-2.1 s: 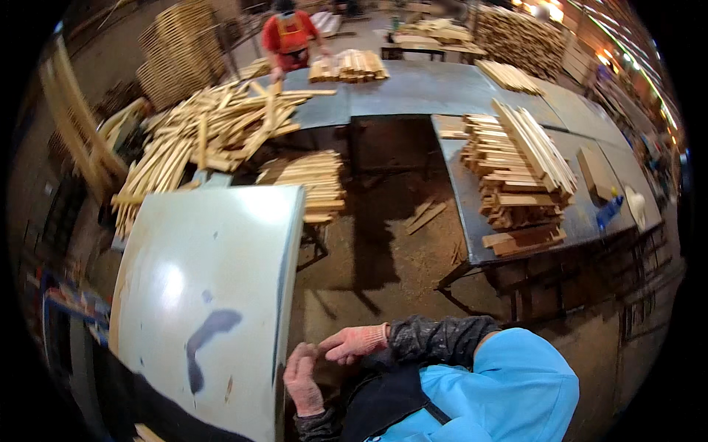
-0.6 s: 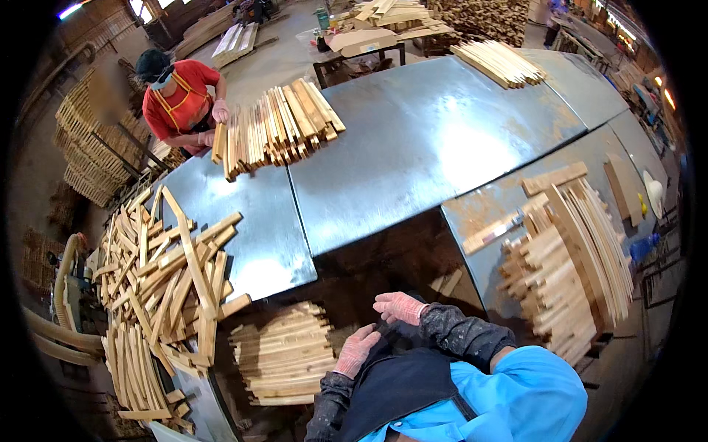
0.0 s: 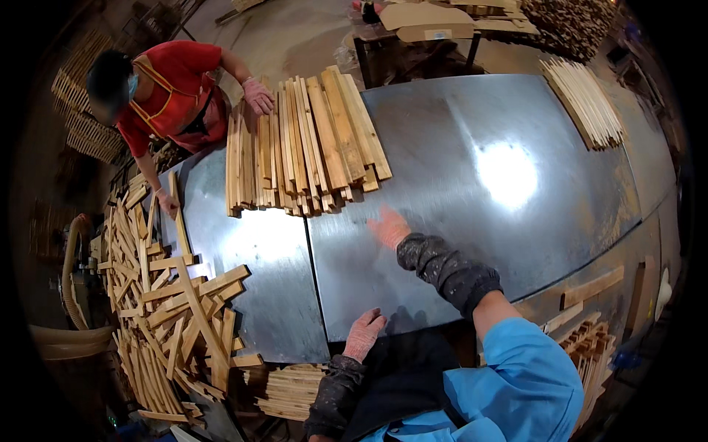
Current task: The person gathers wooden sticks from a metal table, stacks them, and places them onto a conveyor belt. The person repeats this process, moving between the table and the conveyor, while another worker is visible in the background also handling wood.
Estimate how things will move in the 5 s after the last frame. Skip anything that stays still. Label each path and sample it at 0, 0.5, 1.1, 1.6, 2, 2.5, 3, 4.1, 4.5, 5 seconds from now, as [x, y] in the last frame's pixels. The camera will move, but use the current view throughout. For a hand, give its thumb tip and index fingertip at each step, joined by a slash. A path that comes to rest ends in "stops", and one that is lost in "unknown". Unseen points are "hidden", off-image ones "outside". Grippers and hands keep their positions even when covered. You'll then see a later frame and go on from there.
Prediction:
bundle of wooden sticks: [304, 135] [304, 135] [310, 131] [310, 134] [306, 134] [303, 137] [305, 138] [322, 205] [302, 252] [278, 394]
left hand: [384, 319]/[379, 311] [366, 268]/[363, 265] [323, 190]/[339, 198] [319, 194]/[336, 193] [322, 209]/[339, 211] [282, 195]/[266, 194] [275, 182]/[254, 182] [316, 240]/[297, 224] [312, 293]/[285, 280] [328, 406]/[308, 411]
right hand: [371, 223]/[383, 208] [353, 174]/[373, 155] [352, 172]/[364, 165] [350, 177]/[361, 165] [340, 192]/[355, 172] [328, 198]/[343, 175] [330, 173]/[343, 157] [351, 233]/[366, 211] [345, 271]/[346, 243] [327, 381]/[305, 352]

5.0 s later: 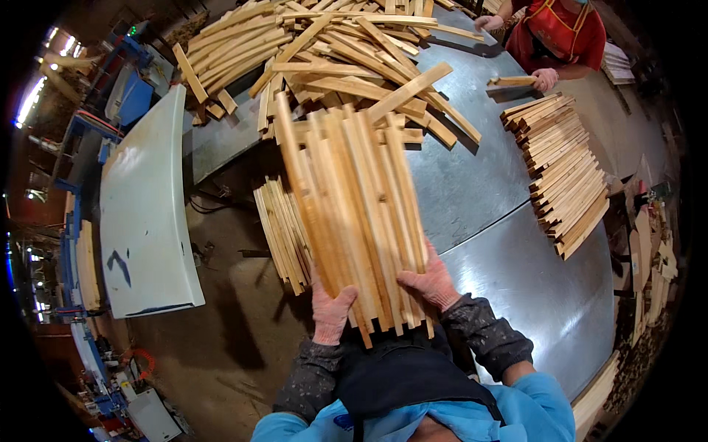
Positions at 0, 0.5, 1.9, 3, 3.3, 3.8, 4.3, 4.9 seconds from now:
bundle of wooden sticks: [356, 215] [275, 251] [275, 226] [280, 231] [307, 244] stops
bundle of wooden sticks: [573, 199] [573, 199] [573, 199] [573, 199] [573, 199] [573, 199] [558, 216] [555, 211]
left hand: [358, 287]/[320, 258] [287, 296]/[270, 281] [292, 266]/[275, 257] [302, 301]/[301, 303] [348, 289]/[348, 284] [488, 238]/[483, 223] [515, 218]/[511, 194] [512, 221]/[510, 188]
right hand: [401, 275]/[418, 237] [316, 288]/[340, 263] [299, 251]/[322, 235] [297, 280]/[308, 278] [385, 292]/[392, 285] [541, 282]/[548, 288] [546, 250]/[554, 262] [547, 249]/[547, 254]

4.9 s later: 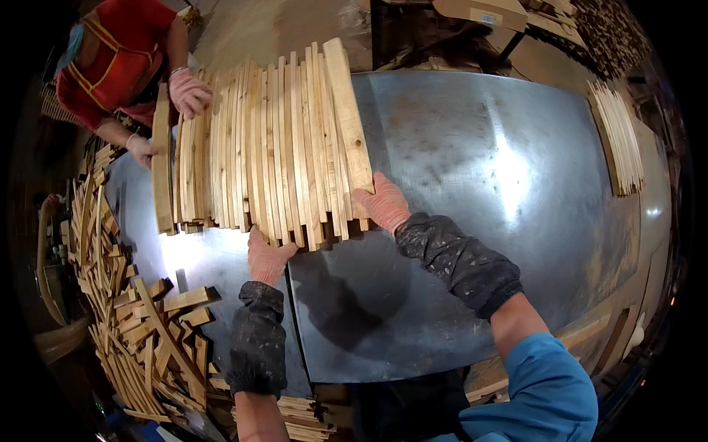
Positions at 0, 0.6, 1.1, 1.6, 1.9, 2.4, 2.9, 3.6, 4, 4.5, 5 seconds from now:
bundle of wooden sticks: [306, 149] [306, 147] [354, 250] [383, 355] [385, 349] [383, 347] [384, 401] outside outside [359, 400] [361, 394]
rough-edged wooden stick: hidden hidden hidden hidden [429, 327] [430, 325] [435, 377] outside outside [366, 379] [377, 365]
left hand: [295, 246]/[255, 225] [298, 243]/[261, 227] [350, 339]/[319, 323] [362, 406]/[340, 391] [348, 382]/[331, 366] [353, 375]/[334, 352] [365, 424]/[343, 400] outside outside [371, 412]/[354, 412] [377, 410]/[356, 416]
right hand: [356, 193]/[370, 179] [352, 184]/[376, 160] [410, 288]/[421, 266] [425, 367]/[433, 350] [432, 357]/[436, 340] [421, 360]/[427, 340] [421, 401]/[431, 377] outside outside/[373, 429] [381, 384]/[364, 371] [394, 370]/[379, 359]

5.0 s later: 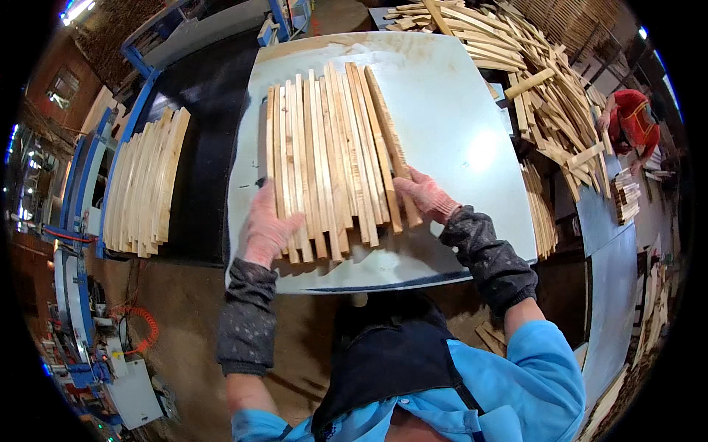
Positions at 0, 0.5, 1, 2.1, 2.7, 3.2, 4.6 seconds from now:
bundle of wooden sticks: [330, 160] [326, 145] [328, 142] [331, 137] stops
rough-edged wooden stick: [392, 141] [417, 148] [417, 144] [462, 20] hidden hidden hidden
pale wooden stick: hidden hidden hidden [297, 121] [297, 114] [256, 111] hidden
left hand: [301, 214]/[279, 183] [313, 224]/[303, 179] [311, 222]/[290, 178] [298, 195]/[283, 171] [315, 186]/[294, 166] [229, 176]/[221, 162] [337, 274]/[273, 212]
right hand: [394, 181]/[394, 165] [420, 190]/[417, 183] [425, 187]/[419, 182] [475, 67]/[464, 70] [393, 123]/[389, 128] [419, 135]/[416, 136] [406, 137]/[420, 130]

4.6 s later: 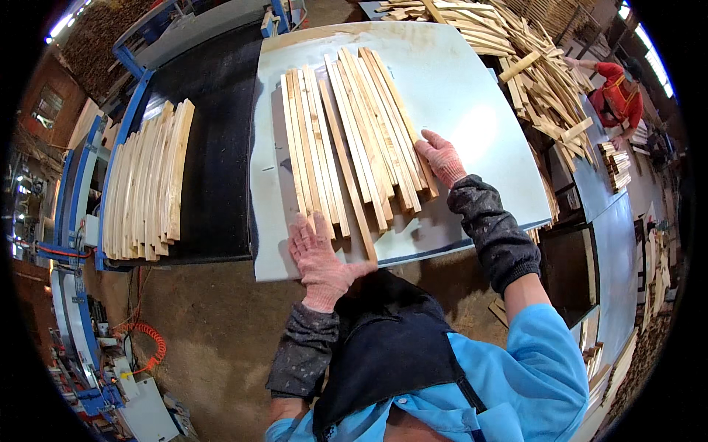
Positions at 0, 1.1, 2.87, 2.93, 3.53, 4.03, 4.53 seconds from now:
bundle of wooden sticks: [354, 138] [308, 153] [240, 165] [238, 166] [239, 178] [241, 173] [240, 160]
orange-brown wooden stick: hidden [350, 124] [325, 145] [321, 146] [304, 138] stops
wide pale wooden stick: hidden hidden hidden hidden [238, 170] [234, 184] [179, 160]
left hand: [367, 261]/[313, 214] [262, 177]/[255, 166] [229, 212]/[218, 181] [228, 213]/[216, 183] [236, 222]/[209, 189] [235, 217]/[212, 187] [187, 189]/[197, 181]
right hand: [416, 142]/[422, 133] [343, 132]/[354, 140] [318, 151]/[333, 148] [314, 145]/[330, 140] [222, 109]/[227, 102] [208, 103]/[216, 98] [199, 200]/[216, 181]

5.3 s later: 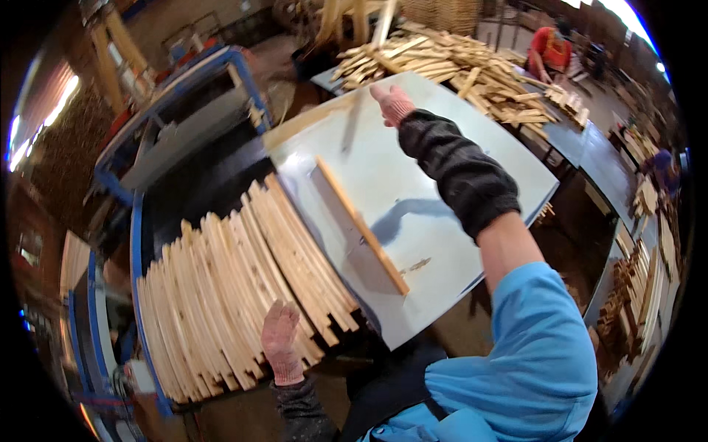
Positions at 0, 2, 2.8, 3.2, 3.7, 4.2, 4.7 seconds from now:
left hand: [280, 318]/[277, 304] outside outside outside outside [438, 406]/[429, 406] [487, 348]/[471, 350]
right hand: [371, 91]/[380, 103] [226, 294]/[214, 291] [343, 409]/[344, 407] [403, 401]/[401, 398] [481, 418]/[481, 415] [528, 390]/[527, 389] [537, 394]/[534, 395]

